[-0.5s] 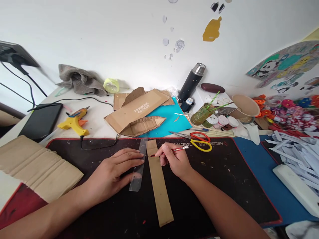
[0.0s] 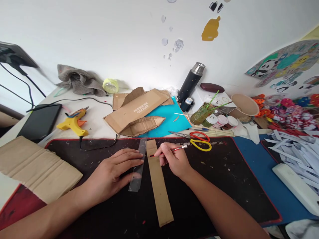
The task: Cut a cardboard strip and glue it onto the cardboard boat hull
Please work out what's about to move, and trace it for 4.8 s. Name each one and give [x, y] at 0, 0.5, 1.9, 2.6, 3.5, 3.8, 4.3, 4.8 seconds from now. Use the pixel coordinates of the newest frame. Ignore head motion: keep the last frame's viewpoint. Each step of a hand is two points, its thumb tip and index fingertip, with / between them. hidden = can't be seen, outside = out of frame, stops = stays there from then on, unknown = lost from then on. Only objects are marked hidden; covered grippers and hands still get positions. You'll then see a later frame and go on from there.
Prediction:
long cardboard strip: [158, 181] [158, 181] [158, 181] [153, 179] [128, 176] [128, 176] [125, 175] [127, 170]
red pencil: [168, 151] [176, 152] [183, 155] [161, 148] stops
red and yellow scissors: [191, 137] [191, 137] [191, 137] [191, 137] [190, 138] [198, 147] [194, 148] [159, 141]
clear plastic ruler: [138, 165] [138, 165] [140, 173] stops
left hand: [137, 171]/[145, 162] [138, 171]/[145, 162] [151, 156]/[142, 143] [156, 146]/[149, 136] [144, 139]/[142, 130] [144, 139]/[142, 130] [145, 143]/[149, 133] [140, 146]/[141, 133]
right hand: [161, 143]/[155, 157] [164, 141]/[157, 154] [170, 144]/[159, 134] [170, 137]/[161, 131] [202, 143]/[192, 138] [209, 157]/[199, 149] [196, 154]/[188, 158] [154, 146]/[163, 153]

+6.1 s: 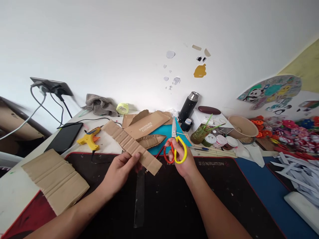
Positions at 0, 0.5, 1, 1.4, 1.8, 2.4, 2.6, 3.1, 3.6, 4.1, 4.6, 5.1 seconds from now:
long cardboard strip: [133, 147] [110, 135] [109, 131] [106, 129] [108, 129] [105, 127] stops
red and yellow scissors: [175, 139] [181, 136] [170, 143] [156, 157] [150, 166] [148, 168] stops
left hand: [142, 153]/[138, 166] [123, 138]/[121, 146] [122, 137]/[119, 148] [117, 133]/[114, 143] [118, 133]/[113, 141] [119, 135]/[116, 142] [119, 134]/[116, 142] [121, 134]/[117, 143] stops
right hand: [173, 139]/[169, 141] [187, 134]/[175, 136] [186, 141]/[161, 142] [156, 157]/[149, 160] [142, 172]/[142, 168] [136, 179]/[141, 171] [136, 178]/[141, 171] [136, 177]/[141, 172] [136, 178]/[140, 172] [137, 178]/[141, 172] [139, 177]/[141, 173] [140, 175]/[142, 173]

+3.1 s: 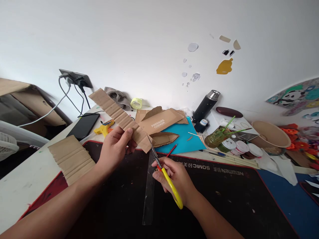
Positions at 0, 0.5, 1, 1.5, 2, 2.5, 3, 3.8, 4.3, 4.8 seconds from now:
right hand: [148, 174]/[152, 169] [148, 175]/[151, 169] [149, 174]/[152, 168] [150, 173]/[152, 169] [151, 172]/[153, 170] [151, 172]/[153, 170] [153, 171]/[154, 172] [152, 172]/[155, 173] [149, 180]/[149, 167] [146, 181]/[152, 171]

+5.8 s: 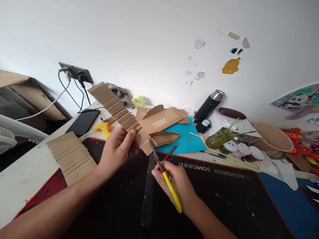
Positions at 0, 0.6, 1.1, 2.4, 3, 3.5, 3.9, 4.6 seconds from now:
long cardboard strip: [122, 116] [122, 116] [119, 113] [124, 117] [118, 111] [118, 112] [116, 111] [122, 114]
red and yellow scissors: [161, 169] [162, 170] [160, 171] [161, 168] [154, 159] [155, 161] [157, 163] [159, 164]
left hand: [139, 130]/[134, 139] [139, 130]/[134, 140] [138, 128]/[132, 139] [140, 127]/[135, 136] [133, 120]/[128, 131] [133, 123]/[128, 133] [136, 126]/[130, 136] [139, 129]/[134, 138]
right hand: [149, 172]/[155, 176] [148, 174]/[155, 177] [145, 189]/[150, 173] [150, 168]/[155, 174] [145, 158]/[151, 166] [140, 171]/[148, 166] [141, 172]/[148, 166] [147, 163]/[153, 171]

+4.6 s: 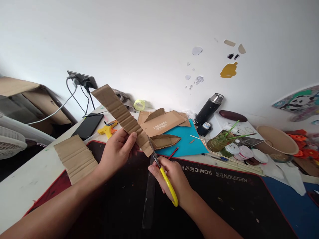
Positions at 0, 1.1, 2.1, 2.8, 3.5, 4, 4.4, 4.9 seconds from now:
long cardboard strip: [124, 118] [126, 119] [126, 120] [128, 122] [127, 120] [127, 121] [129, 122] [130, 123]
left hand: [140, 132]/[135, 140] [142, 133]/[136, 141] [142, 134]/[137, 142] [142, 135]/[138, 143] [142, 135]/[137, 143] [144, 136]/[138, 144] stops
right hand: [148, 165]/[154, 173] [147, 167]/[153, 173] [146, 169]/[154, 174] [151, 167]/[159, 175] [149, 168]/[154, 174] [143, 173]/[152, 174] [148, 167]/[155, 175] [151, 167]/[159, 176]

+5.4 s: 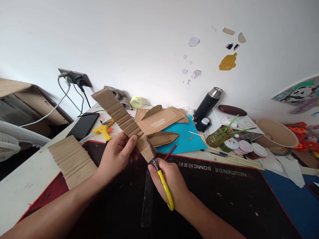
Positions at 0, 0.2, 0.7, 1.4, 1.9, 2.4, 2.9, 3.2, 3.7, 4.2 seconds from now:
red and yellow scissors: [158, 168] [158, 168] [157, 169] [157, 168] [155, 168] [158, 166] [159, 167] [158, 167] [157, 167] [164, 159]
right hand: [149, 166]/[158, 176] [149, 166]/[158, 175] [149, 167]/[157, 176] [145, 168]/[151, 176] [137, 176]/[148, 173] [140, 170]/[149, 172] [146, 165]/[153, 176] [146, 165]/[154, 177] [146, 166]/[152, 176] [151, 156]/[157, 166]

